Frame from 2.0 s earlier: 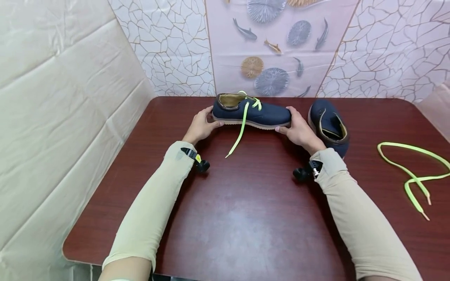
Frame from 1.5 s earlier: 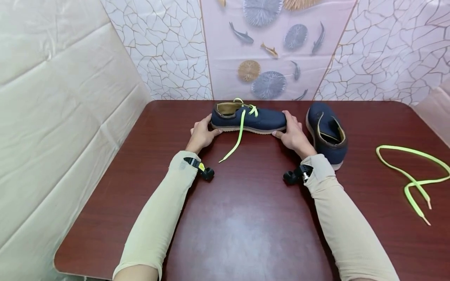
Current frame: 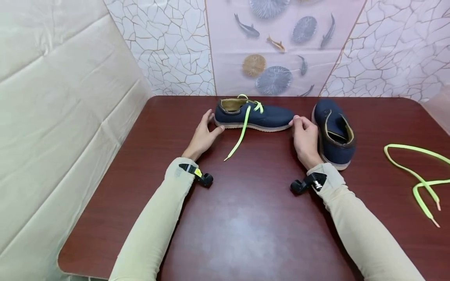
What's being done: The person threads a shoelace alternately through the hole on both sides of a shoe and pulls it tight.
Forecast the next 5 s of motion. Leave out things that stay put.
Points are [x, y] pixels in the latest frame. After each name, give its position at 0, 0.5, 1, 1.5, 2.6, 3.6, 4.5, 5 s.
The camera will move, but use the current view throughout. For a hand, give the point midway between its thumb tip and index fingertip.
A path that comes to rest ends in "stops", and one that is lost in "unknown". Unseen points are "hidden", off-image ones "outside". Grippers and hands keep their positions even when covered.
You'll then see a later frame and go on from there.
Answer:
navy blue shoe: [334, 133] [334, 133] [334, 133] [336, 135] [314, 144] [297, 146] [277, 152] [276, 153]
right hand: [296, 119] [282, 128] [334, 125] [348, 129] [337, 133] [315, 143] [331, 138] [320, 142]

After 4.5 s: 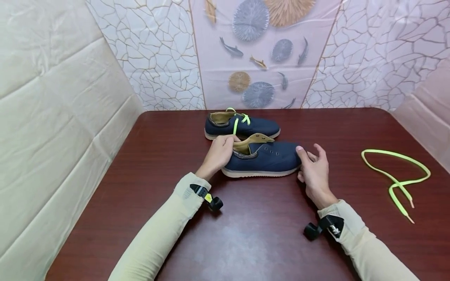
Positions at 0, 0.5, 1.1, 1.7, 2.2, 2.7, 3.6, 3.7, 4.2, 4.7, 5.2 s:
navy blue shoe: [262, 158] [261, 160] [248, 161] [244, 164] stops
neon green shoelace: [394, 180] [394, 180] [394, 180] [394, 180] [394, 180] [394, 180] [393, 178] [392, 178] [374, 169] [353, 166] [335, 183]
left hand: [241, 141] [234, 150] [228, 149] [233, 144] [258, 159] [258, 159] [253, 156] stops
right hand: [311, 144] [301, 149] [287, 150] [282, 154] [282, 154] [305, 164] [391, 196] [394, 196] [362, 179] [323, 177] [276, 176]

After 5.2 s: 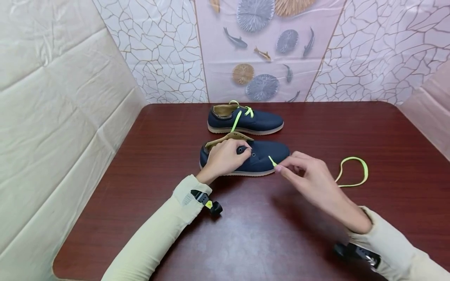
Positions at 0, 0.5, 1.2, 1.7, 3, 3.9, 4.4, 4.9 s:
neon green shoelace: [340, 176] [311, 189] [310, 190] [310, 190] [304, 191] [258, 153] [252, 153] [258, 166]
left hand: [256, 150] [255, 150] [257, 153] [257, 154] [257, 153] [257, 109] [237, 87] [256, 126]
right hand: [280, 170] [258, 168] [263, 169] [262, 168] [261, 162] [261, 165] [258, 167] [263, 150]

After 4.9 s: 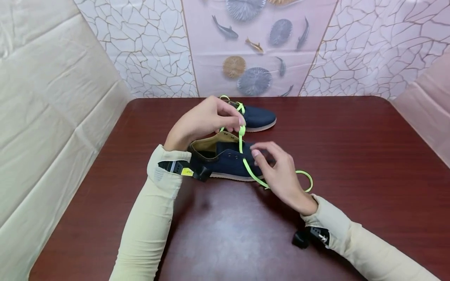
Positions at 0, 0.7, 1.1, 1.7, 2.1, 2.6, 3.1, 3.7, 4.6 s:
neon green shoelace: [248, 168] [256, 161] [258, 167] [256, 177] [255, 177] [254, 176] [255, 176] [246, 165] [238, 144]
left hand: [247, 125] [251, 128] [251, 139] [244, 136] [242, 136] [240, 133] [239, 133] [229, 100] [230, 72]
right hand: [254, 150] [254, 149] [249, 148] [249, 151] [248, 152] [241, 148] [243, 147] [245, 143] [242, 148]

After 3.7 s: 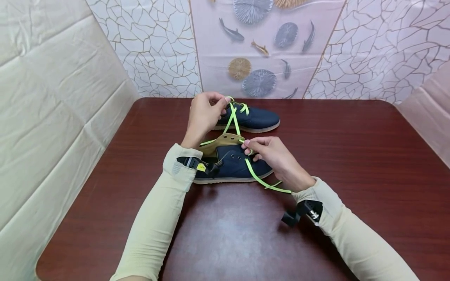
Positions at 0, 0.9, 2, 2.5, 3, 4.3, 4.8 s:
neon green shoelace: [250, 165] [243, 144] [244, 149] [243, 142] [245, 141] [254, 166] [250, 164]
left hand: [234, 101] [236, 74] [254, 97] [244, 76] [239, 71] [267, 143] [240, 144]
right hand: [248, 144] [246, 148] [253, 128] [249, 147] [249, 148] [262, 135] [256, 145]

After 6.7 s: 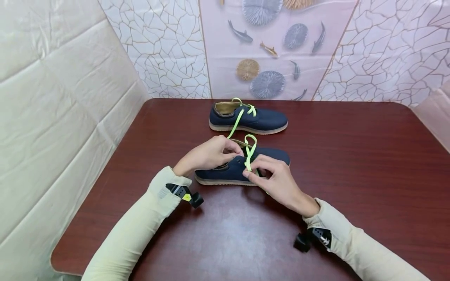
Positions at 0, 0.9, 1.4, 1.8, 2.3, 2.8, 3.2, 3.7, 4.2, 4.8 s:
left hand: [245, 157] [227, 124] [220, 111] [225, 123] [224, 118] [218, 106] [218, 105] [214, 100] [241, 125] [237, 129]
right hand: [251, 175] [249, 173] [248, 168] [251, 164] [250, 168] [252, 163] [255, 162] [258, 161] [251, 134] [248, 133]

